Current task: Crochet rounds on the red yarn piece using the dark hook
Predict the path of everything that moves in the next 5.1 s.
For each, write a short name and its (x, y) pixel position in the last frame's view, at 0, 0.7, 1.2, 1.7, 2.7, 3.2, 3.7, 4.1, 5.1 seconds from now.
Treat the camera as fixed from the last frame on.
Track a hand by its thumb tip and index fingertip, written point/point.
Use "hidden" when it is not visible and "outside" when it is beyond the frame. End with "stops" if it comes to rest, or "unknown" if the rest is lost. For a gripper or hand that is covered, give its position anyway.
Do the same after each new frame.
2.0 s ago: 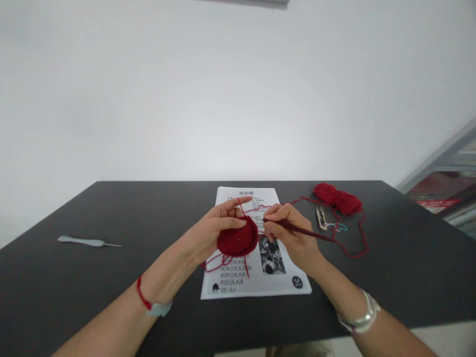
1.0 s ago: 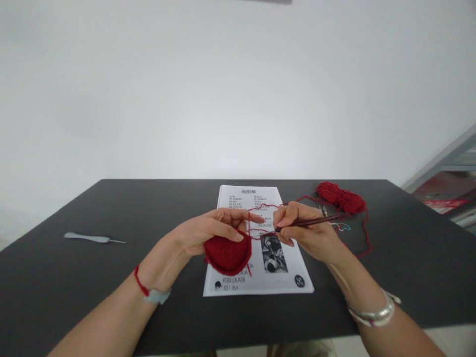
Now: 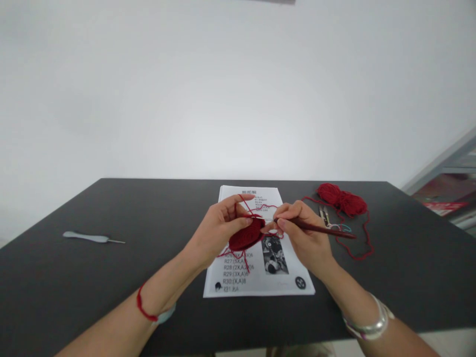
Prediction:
round red crochet piece: (247, 235) (250, 246) (248, 231) (247, 229) (242, 239) (231, 248) (247, 236) (245, 239) (250, 244)
dark red-brown crochet hook: (306, 226) (287, 261) (297, 246) (301, 253) (298, 229) (307, 226) (297, 221) (307, 225) (283, 265)
left hand: (257, 221)/(257, 201) (265, 230)/(263, 206) (253, 217)/(251, 190) (249, 220)/(256, 194) (253, 224)/(255, 197) (247, 235)/(263, 210) (260, 224)/(260, 199) (259, 224)/(259, 199) (264, 228)/(260, 201)
right hand: (277, 221)/(284, 225) (264, 237)/(254, 246) (268, 231)/(269, 236) (271, 236)/(273, 245) (271, 225)/(275, 225) (281, 233)/(287, 230) (275, 217)/(280, 219) (281, 221)/(286, 224) (263, 237)/(255, 246)

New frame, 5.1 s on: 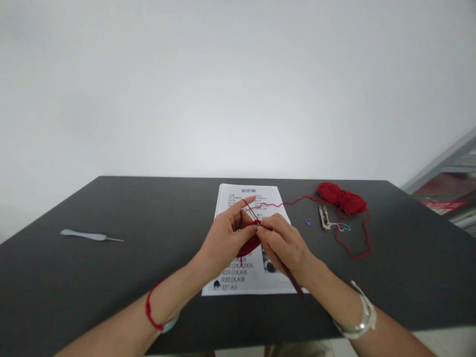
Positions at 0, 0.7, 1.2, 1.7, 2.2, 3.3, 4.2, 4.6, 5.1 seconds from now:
round red crochet piece: (249, 243) (249, 234) (246, 233) (248, 242) (237, 236) (248, 236) (248, 229) stops
dark red-brown crochet hook: (282, 264) (305, 241) (305, 232) (276, 265) (303, 229) (298, 220) (305, 233) (304, 237) (286, 249)
left hand: (263, 227)/(259, 200) (255, 219)/(252, 188) (252, 220)/(253, 191) (264, 224)/(256, 195) (250, 223)/(256, 197) (262, 223)/(263, 200) (254, 213)/(252, 200) (250, 213)/(250, 199) (258, 222)/(259, 205)
right hand: (262, 236)/(254, 245) (272, 227)/(275, 233) (275, 225)/(281, 231) (260, 236)/(254, 241) (274, 224)/(279, 224) (276, 214)/(280, 219) (275, 221)/(280, 228) (273, 223)/(278, 228) (261, 232)/(258, 236)

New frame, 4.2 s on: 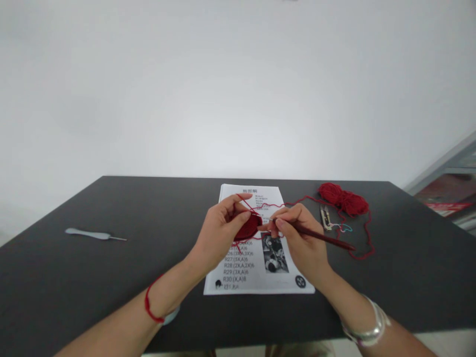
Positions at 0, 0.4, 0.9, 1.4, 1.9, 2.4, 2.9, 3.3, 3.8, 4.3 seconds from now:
round red crochet piece: (249, 228) (250, 228) (250, 229) (249, 238) (248, 228) (251, 232) (249, 240) (241, 236) (231, 246) (238, 242)
dark red-brown crochet hook: (306, 232) (305, 236) (287, 249) (279, 259) (291, 258) (293, 216) (285, 266) (303, 224) (306, 227) (299, 218)
left hand: (255, 212)/(254, 199) (252, 212)/(251, 199) (259, 221)/(260, 204) (259, 219)/(256, 197) (245, 213)/(252, 191) (251, 216)/(255, 191) (263, 223)/(262, 201) (252, 219)/(256, 197) (250, 230)/(261, 211) (253, 229)/(261, 210)
right hand: (276, 220)/(281, 227) (274, 222)/(279, 228) (263, 232)/(259, 235) (262, 234)/(256, 241) (266, 232)/(267, 238) (275, 212)/(281, 220) (263, 235)/(261, 239) (276, 219)/(282, 221) (278, 231)/(284, 230) (280, 221)/(286, 224)

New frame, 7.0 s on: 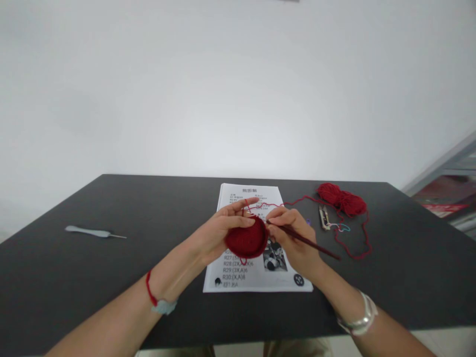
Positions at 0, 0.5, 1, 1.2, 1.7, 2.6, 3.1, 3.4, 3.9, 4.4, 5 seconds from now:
round red crochet piece: (246, 238) (230, 243) (249, 233) (248, 230) (248, 232) (247, 229) (248, 241) (240, 236) (229, 245) (235, 246) (228, 250)
dark red-brown crochet hook: (297, 236) (305, 227) (296, 217) (304, 221) (306, 234) (301, 251) (279, 268) (298, 234) (300, 231) (298, 233) (301, 225)
left hand: (257, 224)/(260, 201) (248, 229)/(261, 208) (258, 220)/(259, 197) (260, 219)/(258, 197) (258, 220)/(257, 198) (252, 218)/(255, 190) (265, 225)/(262, 201) (253, 222)/(258, 200) (245, 233)/(259, 214) (250, 233)/(262, 213) (246, 241)/(260, 224)
right hand: (269, 228)/(271, 230) (276, 229)/(280, 228) (278, 215)/(283, 219) (279, 218)/(286, 223) (275, 224)/(279, 229) (270, 231)/(271, 236) (263, 237)/(258, 243) (270, 227)/(273, 228) (271, 233)/(277, 232) (270, 232)/(275, 231) (279, 231)/(285, 231)

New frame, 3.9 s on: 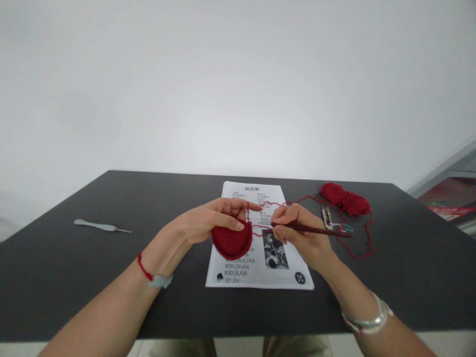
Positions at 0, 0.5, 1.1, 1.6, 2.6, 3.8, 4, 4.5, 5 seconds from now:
round red crochet piece: (232, 240) (239, 242) (232, 245) (251, 228) (252, 224) stops
dark red-brown crochet hook: (303, 228) (302, 230) (305, 222) (303, 216) (308, 232) (305, 217) (310, 222) (311, 230) (304, 249)
left hand: (249, 229)/(262, 211) (253, 229)/(265, 210) (250, 236)/(263, 221) (264, 220)/(265, 202) (258, 215)/(261, 197) (261, 215)/(260, 194) (260, 215)/(259, 196) stops
right hand: (274, 230)/(280, 229) (273, 229)/(279, 228) (282, 227)/(288, 228) (281, 211)/(286, 216) (278, 221)/(282, 225) (285, 210)/(292, 219) (283, 214)/(291, 222) (281, 218)/(287, 226) (275, 227)/(274, 235)

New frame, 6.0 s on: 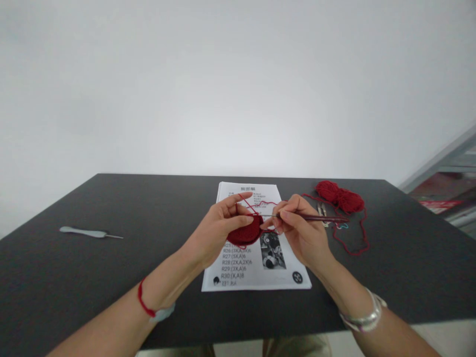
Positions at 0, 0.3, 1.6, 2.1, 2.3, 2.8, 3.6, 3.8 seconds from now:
round red crochet piece: (245, 232) (247, 229) (246, 224) (249, 237) (246, 235) (233, 239) (246, 229) (247, 230)
dark red-brown crochet hook: (303, 217) (309, 226) (305, 230) (279, 260) (295, 231) (304, 220) (296, 214) (299, 213)
left hand: (258, 218)/(255, 196) (257, 218)/(253, 195) (249, 216)/(255, 193) (265, 223)/(262, 200) (256, 221)/(259, 200) (248, 227)/(259, 208) (260, 220)/(260, 202) (259, 220)/(260, 203)
right hand: (280, 212)/(289, 219) (279, 217)/(286, 225) (274, 220)/(280, 226) (262, 232)/(258, 238) (267, 224)/(269, 227) (277, 223)/(282, 222) (275, 209)/(280, 214) (281, 210)/(287, 216)

